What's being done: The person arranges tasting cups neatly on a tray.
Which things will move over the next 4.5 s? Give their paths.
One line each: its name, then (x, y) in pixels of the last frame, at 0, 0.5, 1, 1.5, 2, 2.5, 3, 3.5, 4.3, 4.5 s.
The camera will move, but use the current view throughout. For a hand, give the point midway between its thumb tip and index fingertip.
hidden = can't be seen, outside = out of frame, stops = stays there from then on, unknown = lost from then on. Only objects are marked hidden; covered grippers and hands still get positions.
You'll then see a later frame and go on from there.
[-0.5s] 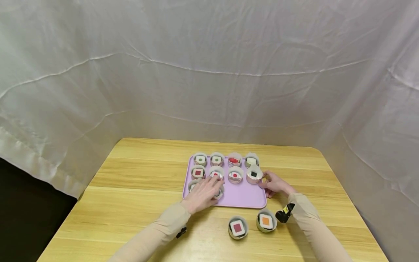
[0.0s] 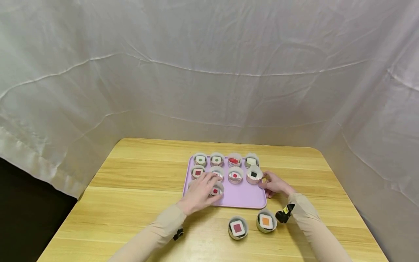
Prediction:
left hand: (222, 186) (193, 163) (186, 170) (190, 174) (188, 177) stops
right hand: (261, 182) (261, 182) (260, 182) (261, 182) (260, 182) (261, 182) (265, 173) (249, 179) (230, 219) (230, 222)

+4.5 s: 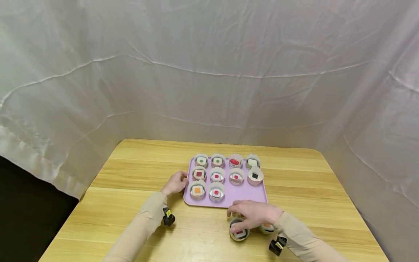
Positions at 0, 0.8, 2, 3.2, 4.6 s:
tasting cup with maroon-centered square sushi: (239, 230) (238, 229) (239, 228) (241, 203) (238, 192)
right hand: (231, 224) (231, 236) (236, 233) (237, 204) (235, 192)

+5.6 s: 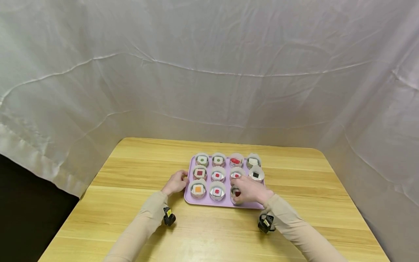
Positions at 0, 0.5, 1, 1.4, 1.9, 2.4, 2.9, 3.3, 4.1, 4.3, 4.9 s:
right hand: (234, 193) (233, 192) (233, 192) (233, 191) (233, 193) (233, 191) (240, 192) (247, 199) (260, 215) (262, 217) (262, 224)

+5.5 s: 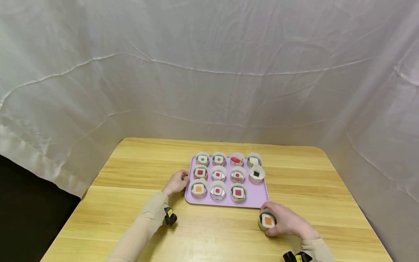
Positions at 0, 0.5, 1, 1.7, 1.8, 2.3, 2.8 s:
tasting cup with orange-centered square sushi: (268, 221) (267, 217) (265, 207) (262, 196) (262, 195) (259, 193) (258, 193)
right hand: (264, 224) (264, 219) (263, 208) (260, 195) (259, 194) stops

